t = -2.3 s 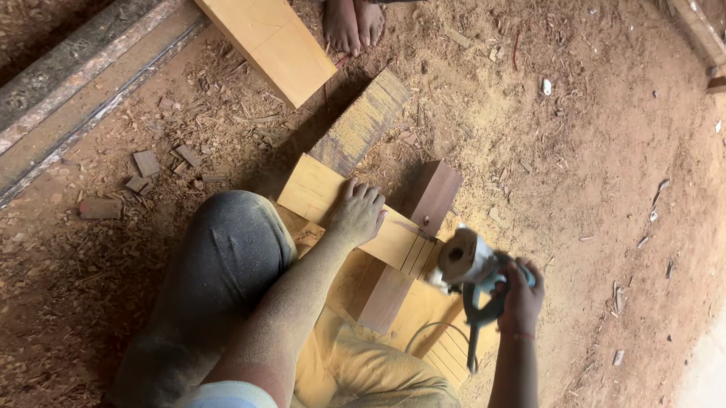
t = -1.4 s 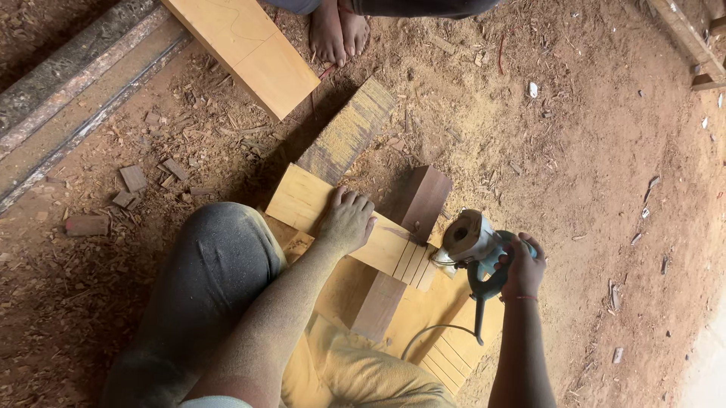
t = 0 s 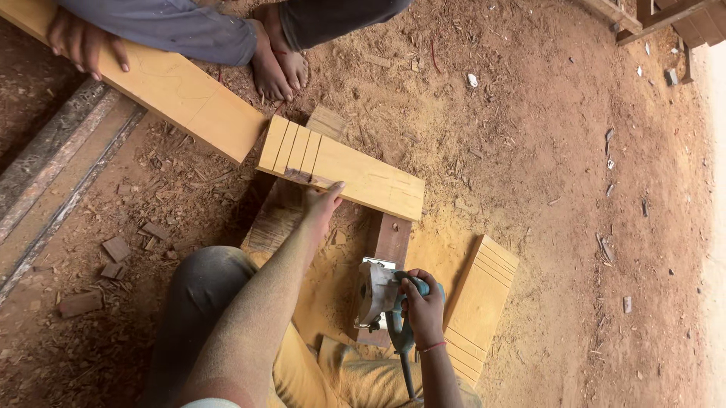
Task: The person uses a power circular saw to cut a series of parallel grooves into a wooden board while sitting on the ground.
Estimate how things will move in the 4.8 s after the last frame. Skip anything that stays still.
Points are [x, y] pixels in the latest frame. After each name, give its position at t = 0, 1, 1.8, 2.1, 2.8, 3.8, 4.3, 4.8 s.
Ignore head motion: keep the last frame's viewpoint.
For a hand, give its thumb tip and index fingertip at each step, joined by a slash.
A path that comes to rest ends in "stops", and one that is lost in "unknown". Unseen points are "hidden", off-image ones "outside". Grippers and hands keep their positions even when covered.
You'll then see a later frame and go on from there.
teal and silver circular saw: [391, 298] [409, 299] [406, 301] [406, 301] [421, 303] [403, 293] [402, 291] [401, 286]
yellow grooved wooden board: [341, 170] [343, 180] [372, 206] [343, 214] [330, 242] [325, 237] stops
left hand: [342, 184]/[333, 184] [333, 215]/[356, 153] [360, 239]/[383, 180] [335, 247]/[357, 186] [320, 278]/[342, 213] [347, 220]/[336, 220] stops
right hand: [405, 281]/[408, 276] [413, 287]/[417, 283] [410, 287]/[413, 283] [410, 287]/[414, 282] [449, 294]/[451, 287] [425, 278]/[429, 272] [425, 276]/[429, 271] [425, 272]/[428, 267]

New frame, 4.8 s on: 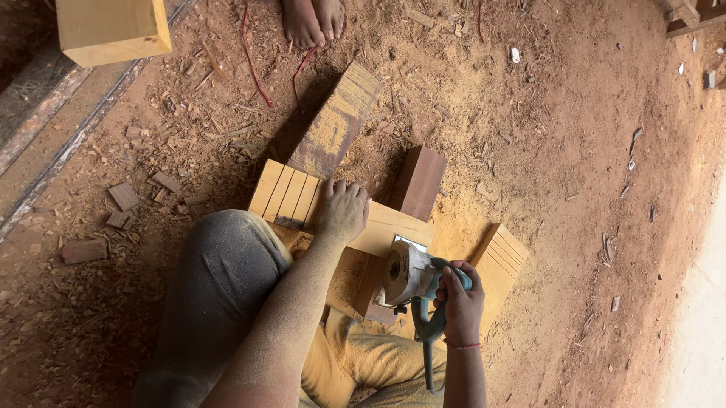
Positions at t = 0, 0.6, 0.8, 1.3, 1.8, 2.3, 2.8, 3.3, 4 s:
teal and silver circular saw: [419, 279] [423, 262] [423, 256] [431, 233] [442, 222] [429, 264] [449, 219] [437, 274] [447, 286]
right hand: [447, 269]/[450, 264] [453, 249]/[457, 245] [454, 243]/[458, 238] [463, 218]/[467, 213] [477, 213]/[481, 205] [459, 251]/[464, 246] [483, 210]/[488, 203] [467, 264]/[470, 259] [478, 273]/[482, 266]

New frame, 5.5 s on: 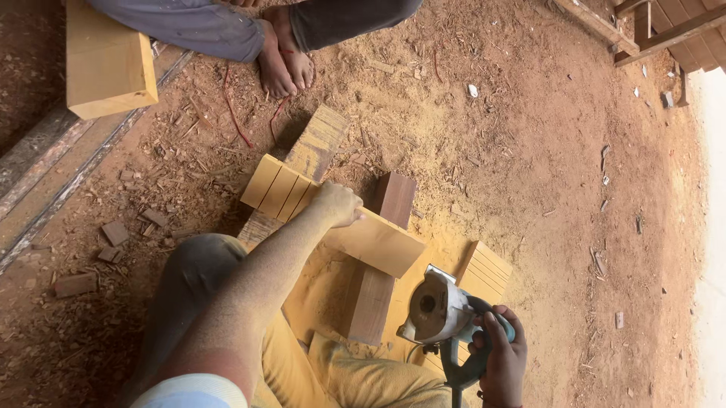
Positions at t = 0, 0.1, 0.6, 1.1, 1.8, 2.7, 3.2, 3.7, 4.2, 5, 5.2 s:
teal and silver circular saw: [449, 317] [441, 311] [406, 285] [399, 282] [395, 277] [402, 247] [408, 223] [412, 270] [413, 240] [416, 270] [419, 249]
left hand: [360, 223]/[350, 210] [362, 216]/[349, 208] [346, 209]/[335, 196] [344, 207]/[330, 200] stops
right hand: [490, 315]/[495, 307] [482, 310]/[486, 302] [437, 276]/[440, 271] [423, 269]/[427, 264] [422, 264]/[427, 260] [429, 232]/[433, 228] [435, 201]/[440, 198] [442, 252]/[446, 246] [440, 222]/[445, 218] [443, 257]/[447, 252] [446, 231]/[450, 227]

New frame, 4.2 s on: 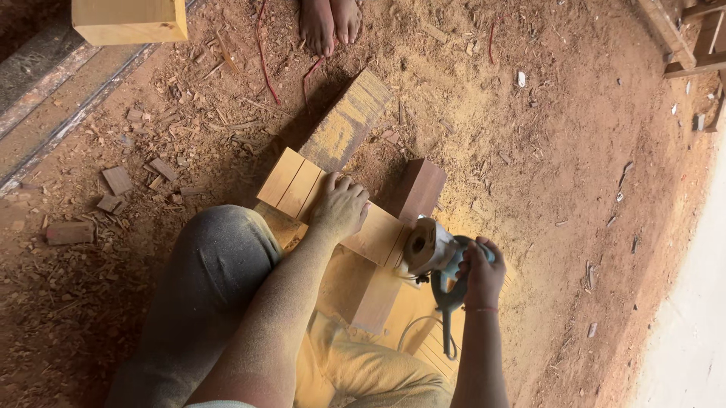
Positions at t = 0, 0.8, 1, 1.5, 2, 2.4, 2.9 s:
teal and silver circular saw: [438, 254] [434, 286] [442, 265] [460, 238] [439, 285] [456, 249] [445, 256]
yellow grooved wooden board: [344, 212] [347, 217] [345, 214] [346, 216] [345, 218] [343, 215] [334, 232]
left hand: [368, 204]/[359, 196] [368, 205]/[358, 196] [368, 205]/[358, 196] [368, 203]/[359, 196] [365, 204]/[356, 195] [365, 202]/[357, 195] [342, 214]/[340, 202]
right hand: [472, 243]/[478, 239] [468, 281]/[472, 275] [477, 254]/[481, 249] [496, 231]/[501, 225] [473, 279]/[478, 274] [491, 237]/[494, 233] [465, 239]/[470, 236]

